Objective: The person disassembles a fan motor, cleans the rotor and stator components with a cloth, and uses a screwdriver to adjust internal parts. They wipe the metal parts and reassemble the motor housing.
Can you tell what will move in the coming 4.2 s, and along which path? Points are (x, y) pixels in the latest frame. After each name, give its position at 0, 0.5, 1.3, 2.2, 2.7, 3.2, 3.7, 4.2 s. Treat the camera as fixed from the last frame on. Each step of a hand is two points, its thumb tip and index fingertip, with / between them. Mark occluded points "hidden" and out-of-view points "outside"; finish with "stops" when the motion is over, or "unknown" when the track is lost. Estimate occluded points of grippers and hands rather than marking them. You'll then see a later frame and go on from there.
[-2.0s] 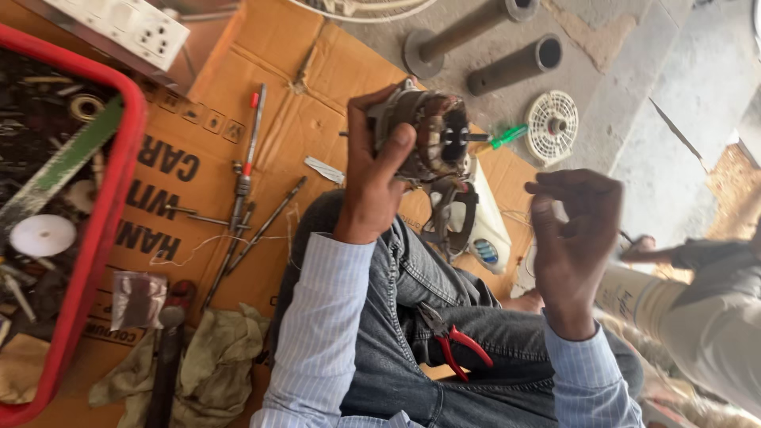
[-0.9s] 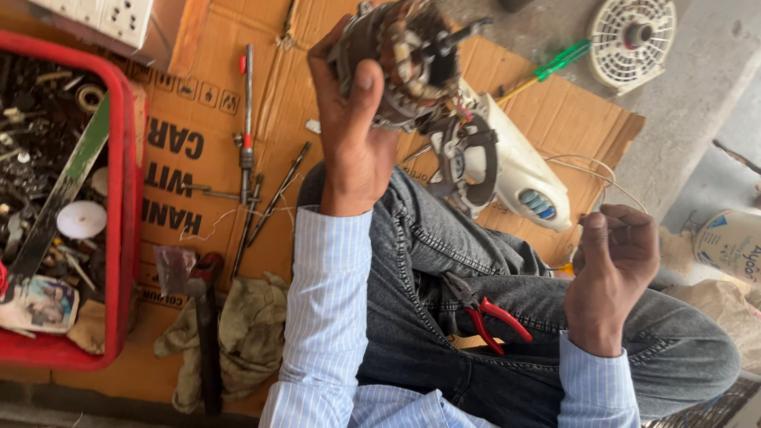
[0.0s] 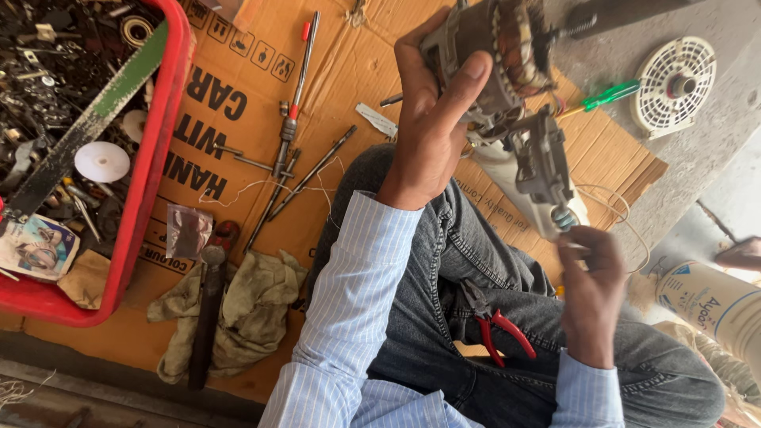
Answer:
motor stator with copper windings: (493, 57) (506, 84) (500, 80) (508, 81) (512, 83) (491, 76) (503, 76) (502, 78)
metal rotor with shaft: (542, 40) (543, 98) (544, 91) (550, 91) (547, 90) (546, 80) (575, 89) (572, 94)
round metal motor end cover: (541, 160) (525, 195) (511, 188) (515, 188) (515, 188) (505, 181) (509, 183) (503, 183)
left hand: (473, 71)/(448, 29) (464, 57)/(478, 21) (469, 48)/(479, 16) (475, 49)/(485, 15) (492, 63)/(487, 21) (467, 48)/(471, 16) (475, 38)/(484, 15) (469, 37)/(481, 21)
right hand: (556, 240)/(566, 232) (581, 241)/(591, 237) (541, 106)/(631, 75) (567, 114)/(641, 54) (583, 103)/(661, 56) (662, 98)/(757, 99) (679, 128)/outside (689, 122)/outside

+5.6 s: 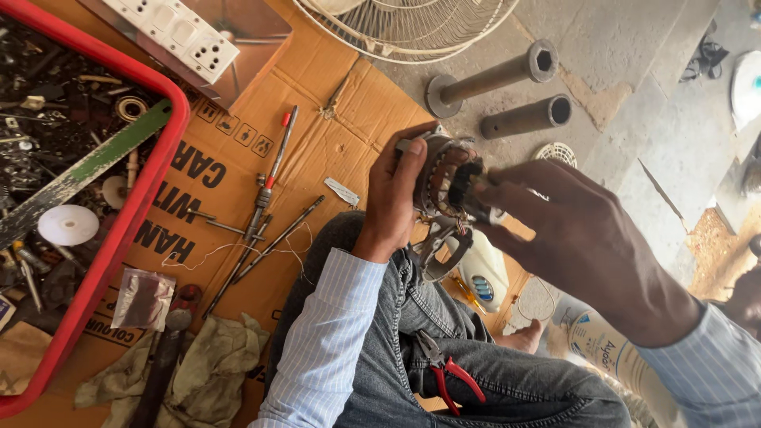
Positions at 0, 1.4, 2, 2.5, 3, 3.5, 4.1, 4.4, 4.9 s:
motor stator with copper windings: (442, 176) (447, 175) (447, 178) (414, 164) (422, 162) (408, 137) (360, 128) (360, 109) (361, 113)
metal rotor with shaft: (480, 197) (483, 192) (479, 192) (714, 265) (501, 191) (464, 167) stops
round metal motor end cover: (444, 251) (446, 247) (445, 248) (414, 231) (425, 232) (424, 209) (402, 142) (428, 109) (428, 109)
left hand: (418, 145)/(436, 129) (424, 144)/(436, 134) (432, 142)/(441, 136) (389, 130)/(402, 121) (393, 124)/(408, 121) (373, 107)/(389, 111) (352, 77)/(360, 81) (355, 85)/(317, 98) (322, 191)/(269, 152)
right hand: (483, 224)/(480, 190) (488, 221)/(483, 184) (477, 224)/(483, 181) (595, 250)/(600, 214) (479, 196)/(501, 180) (463, 183)/(493, 140) (520, 258)/(535, 224) (517, 255)/(527, 220) (503, 252)/(520, 229)

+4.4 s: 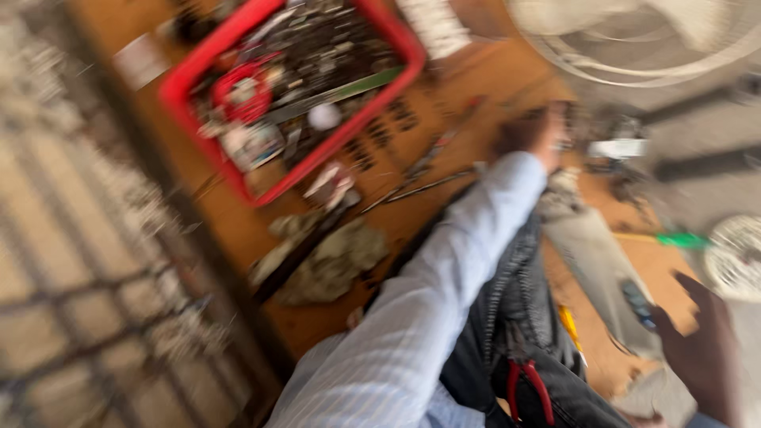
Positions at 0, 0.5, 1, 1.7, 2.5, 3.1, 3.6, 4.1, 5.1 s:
motor stator with copper windings: (541, 133) (593, 153) stops
metal rotor with shaft: (630, 187) (630, 187) (630, 187) (630, 187) (655, 211) (702, 250) (721, 279) (736, 304) (754, 333)
dirty greenish cloth: (327, 256) (327, 256) (324, 268) (590, 288) outside (693, 322) (664, 328) (690, 332) (744, 366)
hammer with dark handle: (312, 240) (312, 240) (322, 234) (276, 177) stops
left hand: (547, 111)/(508, 119) (505, 146)/(475, 119) (309, 291)/(318, 282) (555, 268)/(573, 271) (631, 212)/(667, 205) (681, 257)/(712, 248) (698, 306)/(732, 308) (705, 325)/(737, 302) (737, 349)/(712, 337)
right hand: (656, 312)/(680, 280) (637, 319)/(667, 304) (667, 398)/(712, 396) (536, 341)/(559, 311) outside (744, 321)/(743, 307) (697, 340)/(703, 337) (750, 355)/(757, 344) (737, 352)/(747, 334)

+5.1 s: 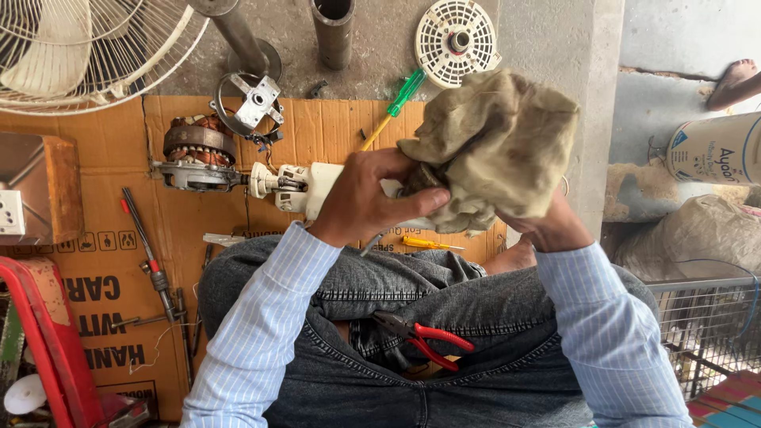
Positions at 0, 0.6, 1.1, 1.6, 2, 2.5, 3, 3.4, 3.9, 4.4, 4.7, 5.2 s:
metal rotor with shaft: (426, 184) (428, 186) (401, 132) (435, 127) (509, 112) (520, 131) (376, 176) (281, 164) (275, 168) (266, 174) (253, 179) (273, 176)
round metal motor end cover: (250, 105) (250, 105) (250, 105) (250, 105) (255, 88) (276, 155) (294, 176) (315, 181) (323, 180) (324, 183) (328, 185) (331, 185)
dirty greenish cloth: (499, 143) (495, 135) (408, 110) stops
left hand: (439, 203)/(435, 187) (423, 195)/(441, 188) (419, 155)/(400, 113) (439, 153)/(398, 98) (293, 127)/(272, 73) (311, 165)/(269, 140) (303, 200)/(249, 180) (297, 214)/(212, 168) (293, 211)/(219, 168) (296, 210)/(221, 168) (301, 207)/(227, 167) (307, 206)/(235, 168)
right hand: (465, 169)/(465, 126) (476, 163)/(489, 113) (456, 164)/(463, 99) (443, 153)/(450, 120) (533, 127)/(494, 107) (550, 137)/(511, 115) (394, 207)/(392, 152) (316, 167)/(294, 154) (303, 174)/(280, 158) (292, 174)/(267, 167) (281, 178)/(261, 171) (302, 179)/(288, 160)

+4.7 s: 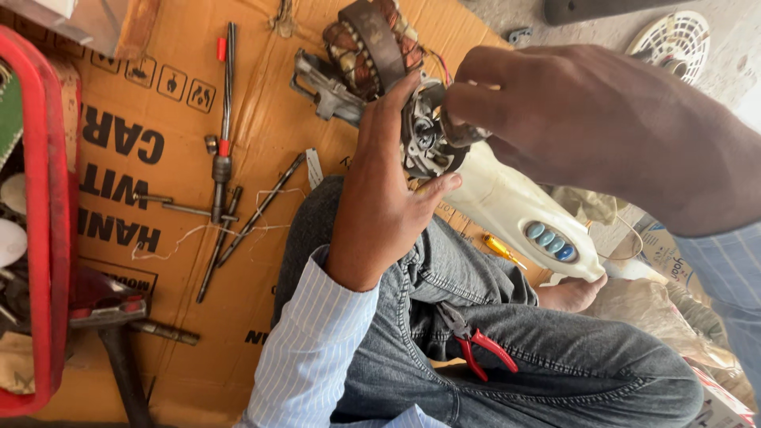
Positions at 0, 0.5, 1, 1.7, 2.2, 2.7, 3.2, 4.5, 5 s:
motor stator with copper windings: (370, 50) (370, 50) (370, 50) (370, 50) (370, 50) (370, 50) (370, 50) (364, 43) (353, 55)
metal rotor with shaft: (464, 121) (464, 122) (460, 136) (471, 122) (455, 123) (461, 118) (482, 110) (464, 113) (472, 108)
round metal motor end cover: (430, 131) (445, 132) (462, 137) (480, 120) (471, 118) (462, 118) (464, 119) (410, 120) (336, 146)
left hand: (463, 176)/(415, 70) (467, 177)/(421, 77) (478, 184)/(431, 88) (487, 175)/(424, 78) (478, 174)/(417, 79) (470, 175)/(406, 79) (469, 181)/(412, 82) (474, 179)/(399, 86) (479, 184)/(388, 89)
right hand: (487, 137)/(464, 110) (491, 145)/(479, 105) (521, 143)/(477, 106) (505, 129)/(464, 89) (497, 135)/(496, 109) (513, 142)/(497, 103) (620, 101)/(621, 61) (644, 84)/(628, 57) unknown

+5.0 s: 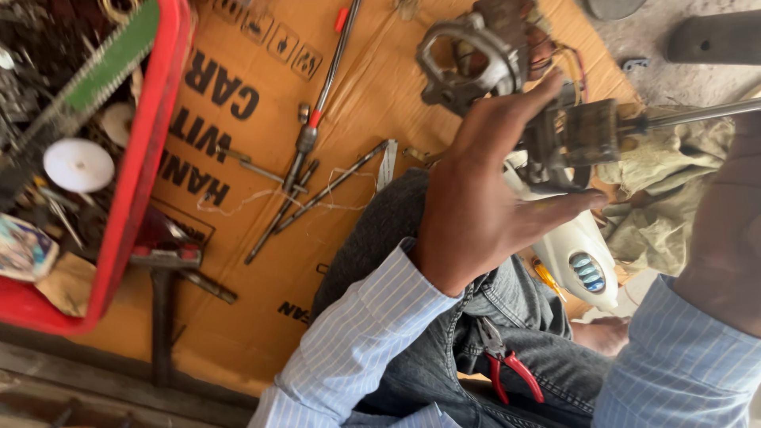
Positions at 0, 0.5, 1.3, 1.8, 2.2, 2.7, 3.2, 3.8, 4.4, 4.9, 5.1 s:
motor stator with copper windings: (505, 42) (509, 43) (544, 26) stops
metal rotor with shaft: (594, 127) (607, 125) (659, 131) (665, 136) (668, 130) (665, 130) (738, 131) outside (742, 75) outside outside
round metal motor end cover: (556, 138) (561, 135) (580, 136) (581, 137) (583, 132) (581, 131) (582, 144) (584, 135) (603, 142) (610, 132) (609, 135)
dirty greenish cloth: (660, 184) (660, 184) (660, 184) (660, 184) (660, 184) (660, 184) (660, 184) (660, 184) (660, 184) (660, 184) (693, 216)
left hand: (603, 208)/(552, 88) (605, 206)/(555, 80) (615, 200)/(590, 85) (610, 200)/(590, 87) (612, 199)/(589, 84) (612, 198)/(586, 82) (607, 201)/(592, 87) (610, 189)/(601, 68) (634, 192)/(633, 64) (601, 126)/(564, 38) (587, 119)/(556, 46)

